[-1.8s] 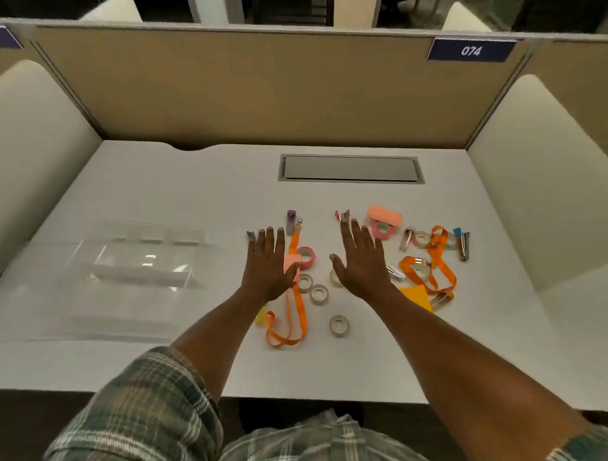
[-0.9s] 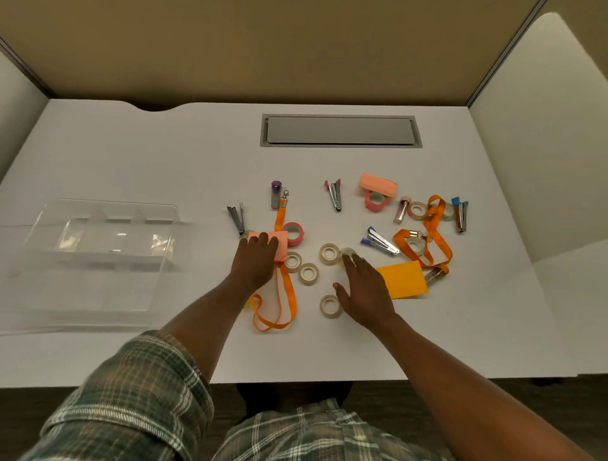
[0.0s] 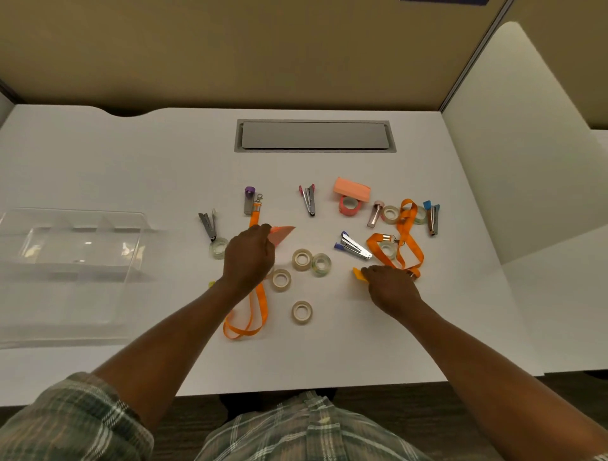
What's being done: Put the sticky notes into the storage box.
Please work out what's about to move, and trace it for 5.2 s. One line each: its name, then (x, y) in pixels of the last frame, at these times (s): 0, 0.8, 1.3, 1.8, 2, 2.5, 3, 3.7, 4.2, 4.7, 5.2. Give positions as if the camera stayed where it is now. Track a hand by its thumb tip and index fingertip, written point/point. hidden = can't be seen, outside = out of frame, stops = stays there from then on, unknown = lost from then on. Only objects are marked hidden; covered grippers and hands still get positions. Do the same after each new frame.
pink sticky note pad: (279, 235) (336, 240) (338, 238) (326, 246) (322, 241) (344, 236) (366, 275) (365, 289) (287, 274) (185, 270) (120, 253)
orange sticky note pad: (360, 275) (363, 243) (335, 210) (324, 219) (322, 214) (346, 206) (371, 258) (369, 275) hidden hidden hidden
pink sticky note pad: (351, 189) (351, 189) (351, 189) (352, 187) (342, 175) (357, 236) hidden hidden hidden hidden hidden
left hand: (264, 240)/(268, 231) (314, 236)/(309, 229) (313, 238)/(309, 236) (300, 246)/(300, 244) (299, 243)/(296, 241) (321, 235)/(318, 233) (339, 273)/(342, 269) (339, 288)/(344, 287) (260, 272)/(267, 262) (163, 247)/(169, 233) (100, 242)/(105, 240)
right hand: (372, 280)/(365, 266) (352, 217)/(345, 224) (344, 216)/(338, 221) (340, 208)/(342, 196) (344, 191)/(346, 181) (365, 235)/(358, 215) (375, 275)/(368, 264) (374, 288)/(372, 280) (303, 266)/(300, 267) (208, 254)/(207, 232) (160, 249)/(166, 233)

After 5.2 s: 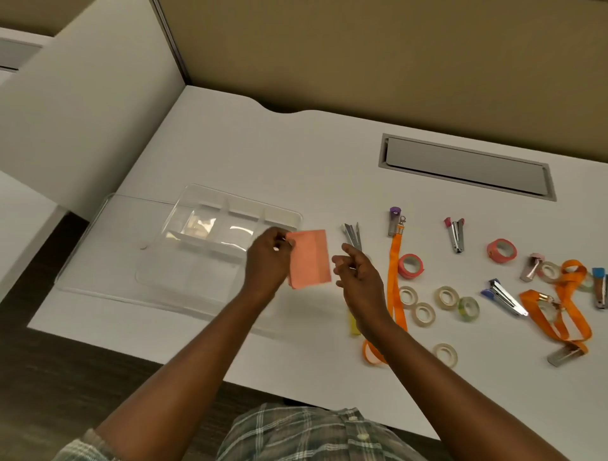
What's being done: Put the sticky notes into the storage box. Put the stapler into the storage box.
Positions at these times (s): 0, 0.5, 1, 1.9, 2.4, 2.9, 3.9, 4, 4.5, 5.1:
pink sticky note pad: (309, 258) (278, 233) (309, 256) (303, 254) stops
grey mini stapler: (353, 235) (353, 235) (353, 235) hidden hidden (387, 278) (288, 294) (294, 297) stops
dark blue mini stapler: (504, 298) (504, 298) (504, 298) (504, 298) (504, 298) (490, 292) (317, 284) (305, 292) (302, 287) (304, 299)
left hand: (288, 241)/(292, 240) (263, 216)/(270, 216) (294, 236)/(298, 238) (366, 249)/(358, 230) (363, 243)/(356, 229) (393, 262)/(390, 256) (290, 281)/(295, 272) (293, 282)/(299, 277) (299, 272)/(314, 284) (359, 270)/(357, 268)
right hand: (341, 262)/(343, 245) (280, 311)/(277, 284) (315, 326)/(310, 304) (359, 320)/(356, 293) (467, 316)/(466, 297) (513, 305)/(501, 277) (316, 291)/(312, 279) (304, 290)/(304, 280) (295, 303)/(309, 287) (371, 281)/(362, 283)

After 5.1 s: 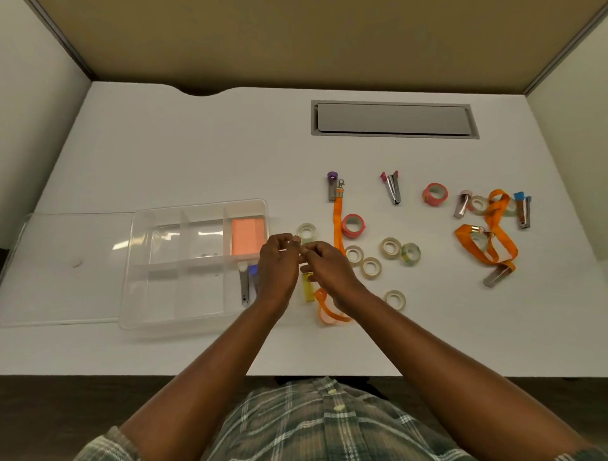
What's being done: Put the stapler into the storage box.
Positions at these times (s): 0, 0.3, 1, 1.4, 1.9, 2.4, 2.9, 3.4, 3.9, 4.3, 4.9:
pink mini stapler: (391, 187) (391, 187) (391, 187) (397, 194) (402, 201) (408, 210) (319, 234) (249, 274) (246, 274) (249, 279) (254, 287)
light blue mini stapler: (523, 209) (523, 209) (523, 209) (523, 209) (509, 201) (497, 197) (341, 227) (260, 265) (258, 273) (265, 277) (265, 277)
left hand: (295, 238)/(295, 237) (362, 235)/(360, 237) (410, 207)/(401, 182) (402, 220)/(399, 203) (385, 237)/(396, 225) (406, 211)/(416, 188) (319, 233)/(320, 209) (248, 267)/(243, 255) (251, 272)/(238, 255) (279, 258)/(265, 244) (392, 256)/(388, 245)
right hand: (308, 247)/(301, 250) (390, 247)/(383, 248) (514, 255)/(507, 254) (532, 227)/(539, 216) (515, 216)/(519, 199) (492, 206)/(502, 189) (350, 223)/(341, 210) (255, 272)/(260, 249) (250, 284)/(252, 266) (288, 272)/(290, 259) (417, 263)/(418, 258)

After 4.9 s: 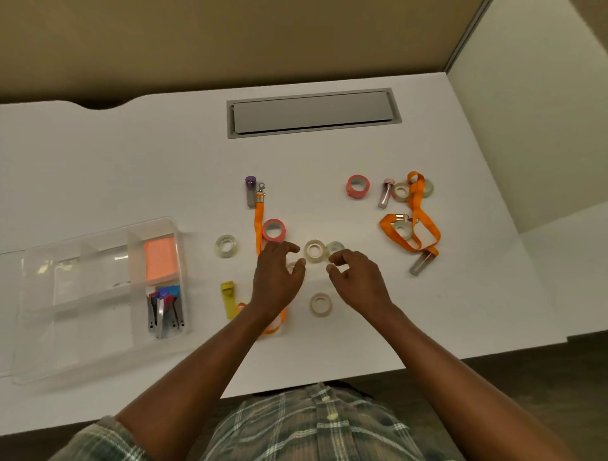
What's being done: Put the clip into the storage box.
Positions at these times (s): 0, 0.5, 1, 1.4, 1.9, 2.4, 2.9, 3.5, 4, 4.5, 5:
clear tube with orange cap: (424, 261) (426, 258) (411, 257) (360, 258) (327, 278) (286, 278) (202, 291) (102, 314) (112, 314) (120, 315) (128, 315)
clear tube with pink cap: (386, 193) (386, 193) (386, 193) (386, 193) (387, 183) (369, 193) (266, 250) (122, 310) (120, 312) stops
left hand: (303, 262)/(298, 250) (360, 264)/(357, 255) (387, 251)/(384, 255) (364, 248)/(370, 259) (330, 263)/(337, 272) (281, 269)/(297, 275) (183, 276)/(213, 285) (77, 303)/(101, 303) (80, 295)/(108, 297) (111, 263)/(126, 266) (255, 210)/(245, 206)
right hand: (329, 265)/(332, 259) (414, 261)/(441, 247) (404, 257)/(418, 245) (380, 228)/(384, 220) (382, 198)/(380, 188) (367, 205)/(372, 172) (252, 243)/(244, 235) (97, 304)/(93, 297) (85, 300)/(99, 292) (139, 276)/(140, 264) (290, 237)/(287, 231)

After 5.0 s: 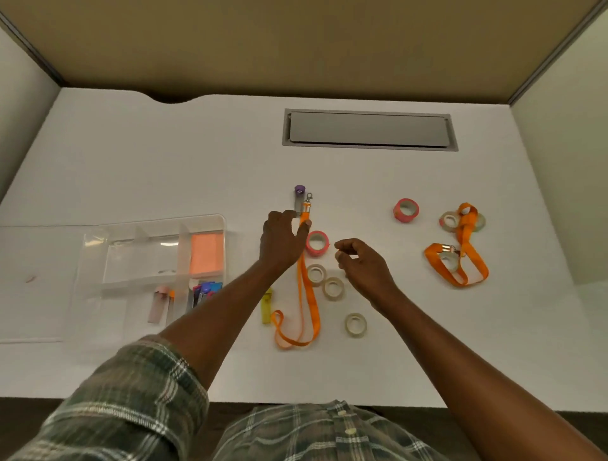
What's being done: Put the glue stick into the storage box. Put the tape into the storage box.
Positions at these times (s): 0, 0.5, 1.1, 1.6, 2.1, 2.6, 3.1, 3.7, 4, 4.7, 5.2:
clear tube with purple cap: (299, 198) (301, 194) (310, 219) (236, 262) (231, 285) (170, 309) (146, 300) (149, 296) (148, 298) stops
yellow tube: (267, 307) (267, 307) (267, 307) (267, 307) (267, 307) (254, 268) (161, 300) (163, 309) (163, 311) stops
clear greenish tape roll: (371, 274) (371, 274) (371, 274) (371, 274) (371, 274) (371, 274) (371, 274) (371, 274) (371, 274) (356, 275) (365, 289)
orange lanyard: (463, 247) (463, 247) (462, 247) (431, 246) stops
left hand: (306, 221)/(295, 215) (322, 209)/(304, 205) (311, 229)/(308, 225) (238, 270)/(242, 261) (227, 290)/(241, 285) (157, 306)/(178, 302) (142, 303)/(130, 287) (155, 309)/(144, 292) (174, 299)/(165, 281) (324, 297)/(324, 284) (334, 309)/(331, 296)
right hand: (339, 253)/(335, 247) (407, 269)/(404, 263) (414, 284)/(423, 269) (363, 297)/(373, 274) (264, 303)/(275, 270) (247, 274)/(251, 265) (142, 301)/(151, 281) (157, 302)/(159, 278) (204, 286)/(207, 280) (358, 286)/(358, 268) (366, 298)/(367, 281)

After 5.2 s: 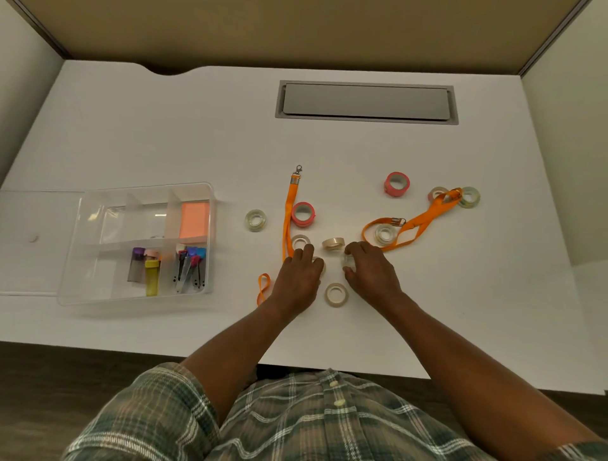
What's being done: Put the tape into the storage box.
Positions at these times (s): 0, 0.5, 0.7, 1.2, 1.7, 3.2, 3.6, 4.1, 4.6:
beige tape roll: (320, 267) (312, 271) (293, 262) (241, 265) (151, 267) (106, 287) stops
clear greenish tape roll: (349, 261) (349, 251) (347, 251) (321, 237) (207, 245) hidden (100, 262) stops
beige tape roll: (333, 244) (333, 244) (333, 244) (310, 234) (189, 235) hidden (108, 267) stops
beige tape roll: (335, 295) (335, 295) (335, 295) (335, 295) (335, 295) (335, 295) (335, 295) (334, 293) (333, 277)
left hand: (314, 278)/(313, 266) (317, 280)/(310, 256) (294, 261)/(297, 258) (230, 260)/(247, 259) (131, 262)/(152, 255) (159, 255)/(149, 234) (249, 251)/(243, 230) (270, 258)/(265, 236) (258, 261)/(263, 238)
right hand: (347, 268)/(349, 252) (354, 240)/(343, 240) (343, 234)/(340, 240) (294, 231)/(307, 238) (179, 228)/(171, 237) (151, 251)/(155, 239) (263, 239)/(267, 229) (320, 306)/(328, 270) (324, 285)/(332, 266)

